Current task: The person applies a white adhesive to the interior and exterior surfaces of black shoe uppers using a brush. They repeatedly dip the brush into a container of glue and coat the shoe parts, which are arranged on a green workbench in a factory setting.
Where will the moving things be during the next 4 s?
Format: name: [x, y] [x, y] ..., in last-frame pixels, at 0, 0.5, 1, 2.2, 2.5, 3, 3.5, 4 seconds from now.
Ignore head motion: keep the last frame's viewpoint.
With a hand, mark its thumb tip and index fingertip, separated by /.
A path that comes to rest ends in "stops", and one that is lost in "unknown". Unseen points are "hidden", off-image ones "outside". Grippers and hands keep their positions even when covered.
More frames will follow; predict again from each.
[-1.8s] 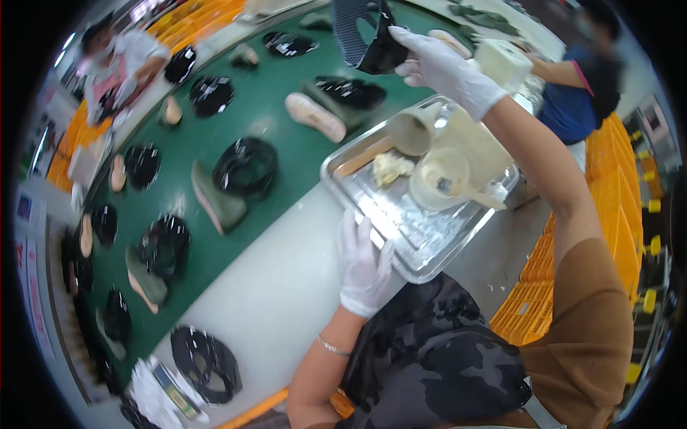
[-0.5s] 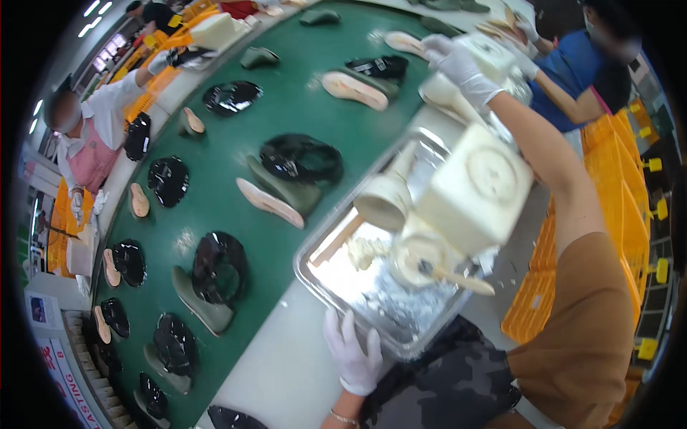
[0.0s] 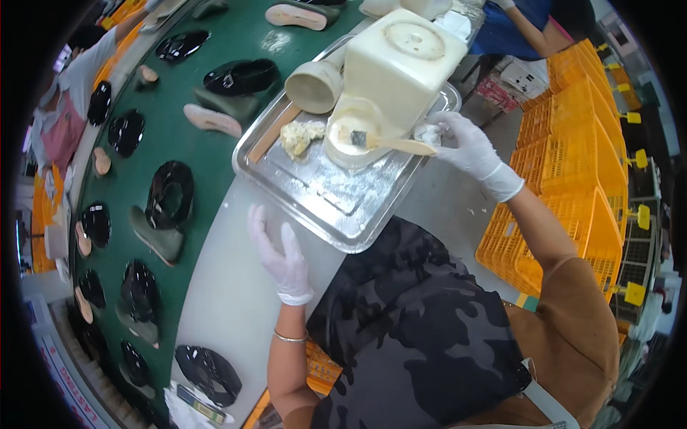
black glossy shoe upper: [208, 373] [208, 373] [208, 373] [208, 373] [208, 373] [209, 362] [218, 364] [198, 392]
wooden-handled glue brush: [389, 143] [389, 143] [389, 143] [389, 143] [389, 143] [388, 144] [393, 156] [377, 142]
crumpled white rag: [429, 134] [412, 123] [225, 206] [431, 121] [441, 121] stops
left hand: [284, 228]/[259, 210] [214, 263]/[197, 256] [216, 260]/[201, 253] [261, 300]/[241, 292] [239, 366]/[220, 362] [211, 378]/[196, 369] [218, 382]/[206, 368] [208, 419]/[184, 407]
right hand: [434, 142]/[438, 122] [431, 114]/[428, 86] [240, 201]/[228, 198] [431, 115]/[436, 110] [476, 93]/[475, 80] [403, 144]/[395, 115] [405, 143]/[401, 131] [373, 140]/[365, 133]

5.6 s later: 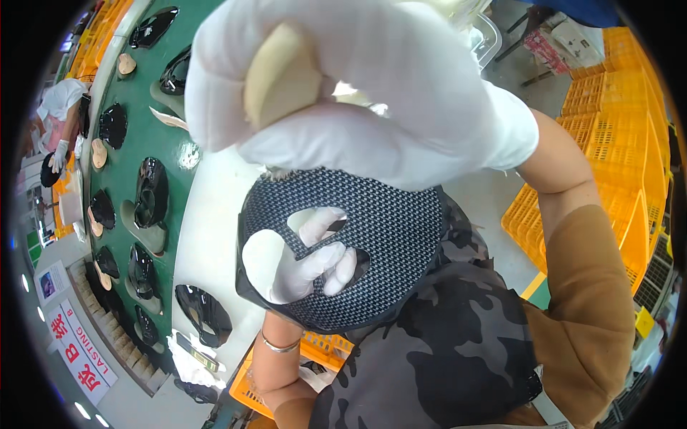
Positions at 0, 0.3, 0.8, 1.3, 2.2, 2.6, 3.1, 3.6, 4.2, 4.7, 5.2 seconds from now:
black glossy shoe upper: [343, 249] [314, 242] [283, 234] [300, 243] [255, 236] [246, 238] [241, 245] [249, 284] [239, 290] [243, 255] [216, 206]
wooden-handled glue brush: [281, 97] [375, 76] [410, 121] [375, 86] [384, 121] [379, 135] [385, 175] [413, 206] [416, 232] [332, 118] outside
left hand: [331, 249]/[342, 219] [309, 258]/[308, 215] [285, 257]/[259, 218] [294, 269]/[276, 238] [270, 254]/[244, 220] [273, 241]/[240, 196] [267, 230]/[224, 201] [256, 247]/[234, 243] [279, 225]/[250, 249] [264, 247]/[227, 231] [226, 217]/[199, 204]
right hand: [286, 69]/[295, 72] [346, 79]/[328, 57] [438, 97]/[425, 74] [397, 47]/[382, 29] [407, 82]/[390, 55] [375, 127]/[377, 77] [373, 173]/[363, 133] [426, 196]/[416, 145] [421, 236]/[423, 186] [322, 118]/[306, 84] unknown

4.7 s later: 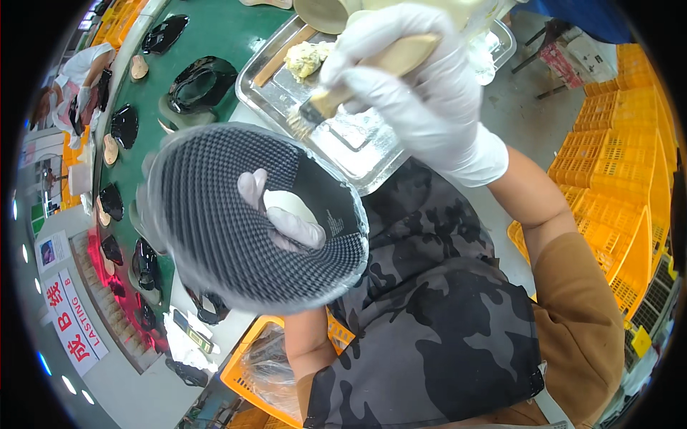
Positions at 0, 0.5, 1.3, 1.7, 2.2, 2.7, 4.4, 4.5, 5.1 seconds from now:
black glossy shoe upper: [255, 218] [232, 179] [236, 187] stops
black glossy shoe upper: [208, 306] [208, 306] [185, 307] [197, 308] [254, 238] [398, 192] [363, 193] [346, 187] [314, 179]
wooden-handled glue brush: [360, 80] outside outside [376, 31] [403, 36] [323, 65] [437, 56] [452, 95] [443, 102]
left hand: [278, 212]/[244, 189] [240, 189]/[215, 175] [207, 299]/[178, 288] [196, 300]/[174, 286] [270, 255]/[264, 205] [358, 211]/[379, 185] [314, 229]/[295, 201] [307, 224]/[283, 197] [285, 203]/[249, 192]
right hand: [354, 70]/[344, 42] outside outside [374, 34]/[370, 16] [418, 15]/[399, 9] [273, 85]/[260, 47] [463, 25]/[445, 9] [484, 56]/[460, 44] [471, 55]/[455, 36]

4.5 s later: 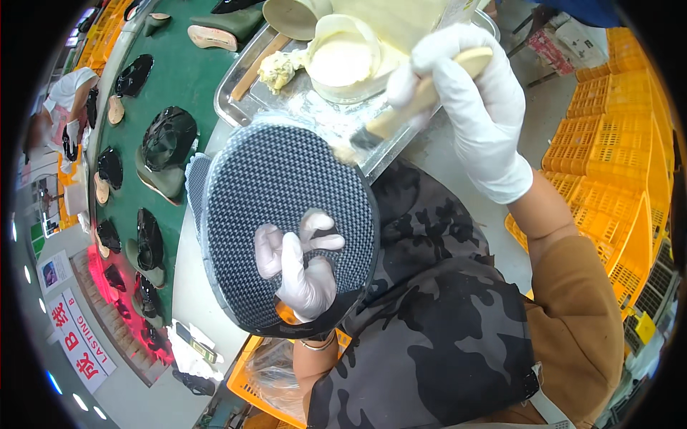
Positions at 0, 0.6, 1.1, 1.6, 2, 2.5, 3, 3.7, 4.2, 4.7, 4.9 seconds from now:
black glossy shoe upper: [290, 227] [256, 221] [238, 231] [232, 260] [241, 307] [258, 295] [252, 278] [241, 235] [226, 255] [192, 308] [193, 310]
wooden-handled glue brush: [410, 106] [398, 117] [371, 135] [380, 169] [446, 240] [451, 228] [384, 139] [433, 47] [466, 97] [421, 44] [397, 52]
left hand: [285, 243]/[261, 218] [260, 226]/[226, 218] [259, 234]/[222, 222] [257, 253]/[217, 222] [263, 276]/[243, 255] [283, 271]/[253, 269] [269, 254]/[232, 249] [245, 259]/[209, 239] [220, 286]/[201, 255] [201, 310]/[179, 307] [191, 315]/[184, 305]
right hand: [443, 58]/[416, 47] [427, 59]/[409, 38] [388, 91]/[377, 40] [373, 152]/[354, 106] [500, 206]/[447, 121] [458, 220]/[450, 159] [373, 124]/[374, 93] [486, 11]/[465, 2] [468, 65]/[455, 65] [469, 46]/[466, 35] [433, 54]/[433, 43]

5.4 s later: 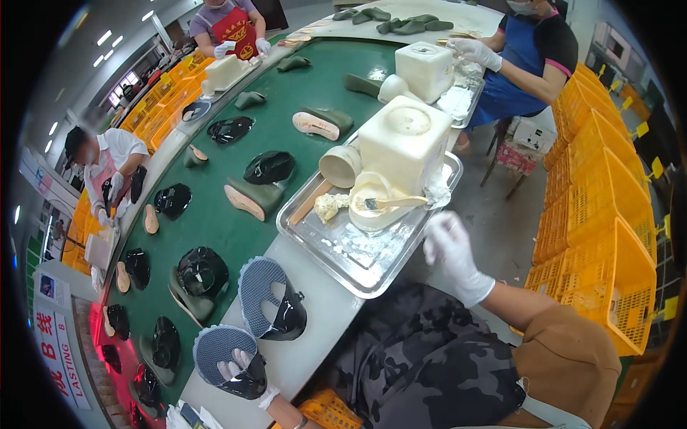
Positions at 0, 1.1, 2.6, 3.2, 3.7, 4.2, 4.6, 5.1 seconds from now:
black glossy shoe upper: [270, 299] [266, 261] [333, 114] [328, 122] stops
black glossy shoe upper: [230, 360] [242, 345] [244, 372] [256, 315] [270, 206] [346, 74] [365, 89] [367, 89]
left hand: [240, 356]/[230, 354] [244, 355]/[230, 351] [258, 367]/[248, 360] [270, 317]/[235, 321] [316, 281]/[286, 265] [368, 324]/[340, 298] [358, 316]/[342, 299] [367, 314]/[337, 292]
right hand: [429, 227]/[427, 227] [301, 251]/[294, 263] [341, 104]/[341, 105] [303, 314]/[302, 312] [316, 177]/[301, 177] [357, 73]/[357, 61] [372, 84]/[372, 79] [371, 101]/[370, 100]

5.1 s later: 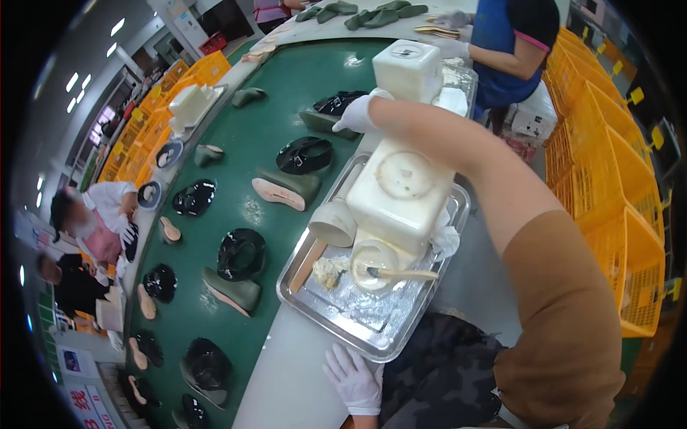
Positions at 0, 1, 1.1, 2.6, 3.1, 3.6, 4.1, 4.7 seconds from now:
crumpled white rag: [444, 241] [446, 239] [446, 239] [262, 344] [292, 318] [420, 341] [444, 181] [444, 223]
left hand: [382, 364]/[350, 351] [386, 367]/[358, 353] [388, 369]/[360, 355] [386, 387]/[363, 374] [383, 386]/[361, 373] [376, 383]/[358, 373] outside outside
right hand: [346, 132]/[345, 128] [445, 251]/[447, 227] [443, 255]/[446, 230] [268, 345]/[263, 339] [304, 330]/[305, 321] [431, 354]/[424, 340] [446, 179]/[441, 163] [446, 191]/[436, 176]

